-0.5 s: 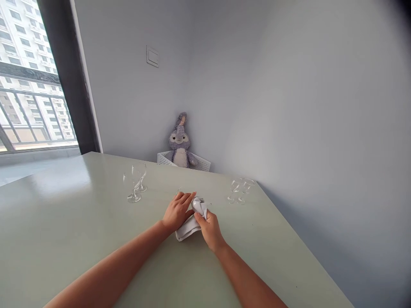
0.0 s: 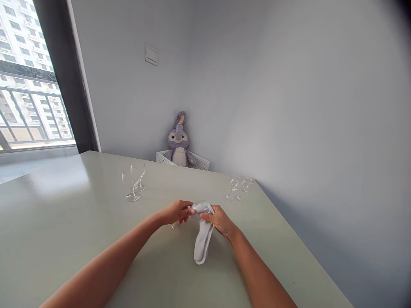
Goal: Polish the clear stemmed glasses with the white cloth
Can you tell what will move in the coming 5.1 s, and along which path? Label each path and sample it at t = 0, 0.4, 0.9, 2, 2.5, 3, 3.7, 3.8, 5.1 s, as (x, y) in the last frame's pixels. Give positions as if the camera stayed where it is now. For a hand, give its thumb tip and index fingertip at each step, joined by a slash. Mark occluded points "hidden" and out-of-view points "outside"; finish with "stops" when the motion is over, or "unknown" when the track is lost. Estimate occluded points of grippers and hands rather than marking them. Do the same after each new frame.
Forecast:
white cloth: (204, 231) (203, 232) (212, 197) (194, 219) (193, 213) (172, 241) (182, 248) (182, 248) (181, 244)
clear stemmed glass: (191, 213) (193, 213) (181, 194) (195, 202) (186, 198) (172, 189) (218, 194) (220, 190) (219, 188)
left hand: (195, 211)/(195, 210) (194, 218)/(192, 219) (183, 198)/(182, 199) (198, 206)/(196, 194) (191, 196)/(185, 187) (180, 190)/(167, 177) (195, 203)/(191, 191) (194, 202)/(191, 192) (134, 200)/(129, 197)
right hand: (201, 214)/(198, 214) (202, 226)/(198, 220) (209, 203)/(208, 202) (195, 210)/(190, 204) (193, 217)/(189, 208) (189, 225)/(186, 210) (214, 197)/(214, 197) (216, 195)/(216, 194) (195, 221)/(190, 217)

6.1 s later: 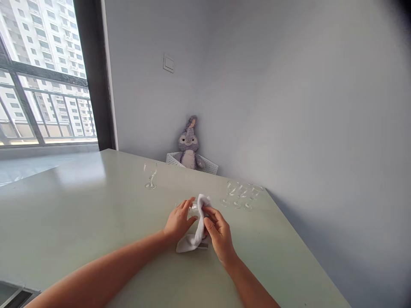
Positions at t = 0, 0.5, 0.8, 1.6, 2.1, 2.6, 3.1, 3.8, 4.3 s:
white cloth: (198, 228) (198, 232) (202, 239) (208, 217) (203, 211) (208, 213) (186, 235) (194, 252) (194, 252)
clear stemmed glass: (193, 210) (194, 211) (195, 221) (193, 217) (195, 215) (199, 214) (187, 200) (209, 215) (257, 206)
left hand: (194, 216)/(195, 199) (195, 216)/(201, 206) (197, 222)/(196, 225) (193, 221)/(192, 225) (194, 222)/(191, 221) (195, 216)/(199, 204) (187, 202)/(186, 197) (197, 219)/(200, 206) (196, 219)/(195, 206)
right hand: (208, 219)/(206, 208) (204, 217)/(197, 215) (203, 232)/(199, 226) (213, 223)/(201, 216) (201, 227)/(193, 212) (222, 208)/(207, 207) (185, 239)/(183, 218) (198, 219)/(195, 216) (248, 204)/(247, 205)

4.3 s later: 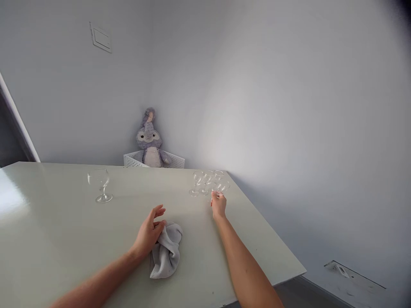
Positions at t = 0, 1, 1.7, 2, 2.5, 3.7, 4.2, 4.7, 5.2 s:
white cloth: (167, 250) (167, 250) (158, 259) (158, 250) (176, 219) (173, 221) (170, 228) (172, 221) (174, 218)
clear stemmed glass: (100, 186) (100, 186) (103, 190) (110, 190) (156, 208) (161, 214) (160, 216) (162, 214) (164, 218)
left hand: (164, 220)/(163, 207) (100, 201)/(88, 199) (111, 193)/(97, 186) (117, 191)/(111, 186) (160, 215)/(154, 198) (167, 221)/(169, 203) (166, 221)/(170, 204) (164, 223)/(172, 206) (165, 220)/(168, 207)
right hand: (212, 191)/(212, 192) (201, 198)/(200, 201) (159, 257)/(167, 249) (167, 227)/(176, 233) (185, 208)/(180, 213) (174, 214)/(170, 221) (172, 216)/(168, 219) (177, 210)/(174, 215) (172, 229)/(170, 228)

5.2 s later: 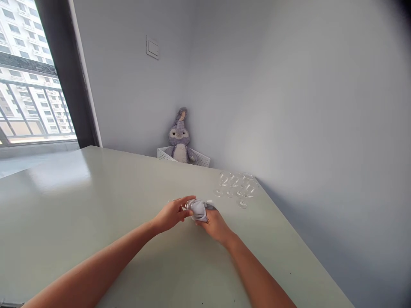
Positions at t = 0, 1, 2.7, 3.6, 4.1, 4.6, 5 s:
white cloth: (200, 210) (202, 211) (177, 248) (177, 248) (177, 248) (185, 236) (199, 220)
clear stemmed glass: (192, 208) (192, 207) (198, 204) (234, 191) stops
left hand: (192, 211)/(195, 200) (194, 219)/(198, 199) (192, 204)/(204, 203) (192, 220)/(194, 216) (194, 225)/(194, 223) (192, 208)/(194, 213) (190, 203)/(191, 211)
right hand: (197, 220)/(195, 220) (206, 202)/(198, 204) (191, 219)/(191, 210) (229, 198)/(228, 199) (231, 200)/(230, 196) (214, 205)/(210, 195) (212, 204)/(211, 201)

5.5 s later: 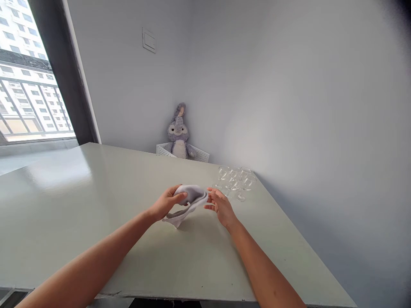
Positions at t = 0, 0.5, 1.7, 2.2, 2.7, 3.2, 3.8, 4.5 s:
white cloth: (187, 203) (178, 222) (188, 218) (182, 182) (117, 166) (34, 187) (136, 185) (105, 234)
left hand: (187, 193)/(187, 197) (189, 195)/(185, 196) (196, 229)/(196, 208) (190, 190)/(189, 180) (127, 167)/(124, 163) (56, 181)/(40, 179) (147, 187)/(145, 180) (118, 237)/(116, 220)
right hand: (213, 192)/(207, 190) (191, 215)/(189, 211) (212, 192)/(208, 204) (213, 193)/(210, 204) (213, 196)/(210, 206) (211, 196)/(208, 207) (218, 192)/(215, 202) (216, 192)/(213, 203)

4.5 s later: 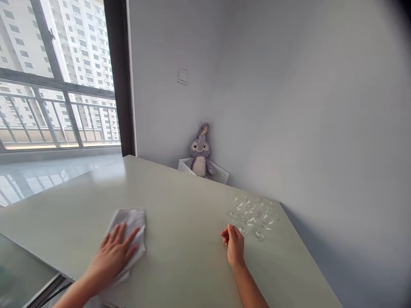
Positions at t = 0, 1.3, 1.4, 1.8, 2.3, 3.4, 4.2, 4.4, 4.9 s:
white cloth: (126, 242) (228, 192) (227, 192) (213, 203) (225, 275) (283, 218) (274, 295) (221, 281) (189, 269)
left hand: (134, 248)/(136, 230) (234, 198)/(234, 193) (233, 198)/(233, 193) (220, 210)/(221, 202) (213, 263)/(222, 272) (203, 243)/(201, 249) (197, 241)/(201, 245) (198, 243)/(203, 245) (194, 236)/(198, 237)
right hand: (229, 224)/(225, 235) (216, 223)/(215, 234) (217, 222)/(216, 233) (219, 224)/(217, 235) (220, 252)/(217, 245) (272, 214)/(274, 210) (262, 289)/(265, 270) (212, 282)/(216, 255) (236, 240)/(234, 235)

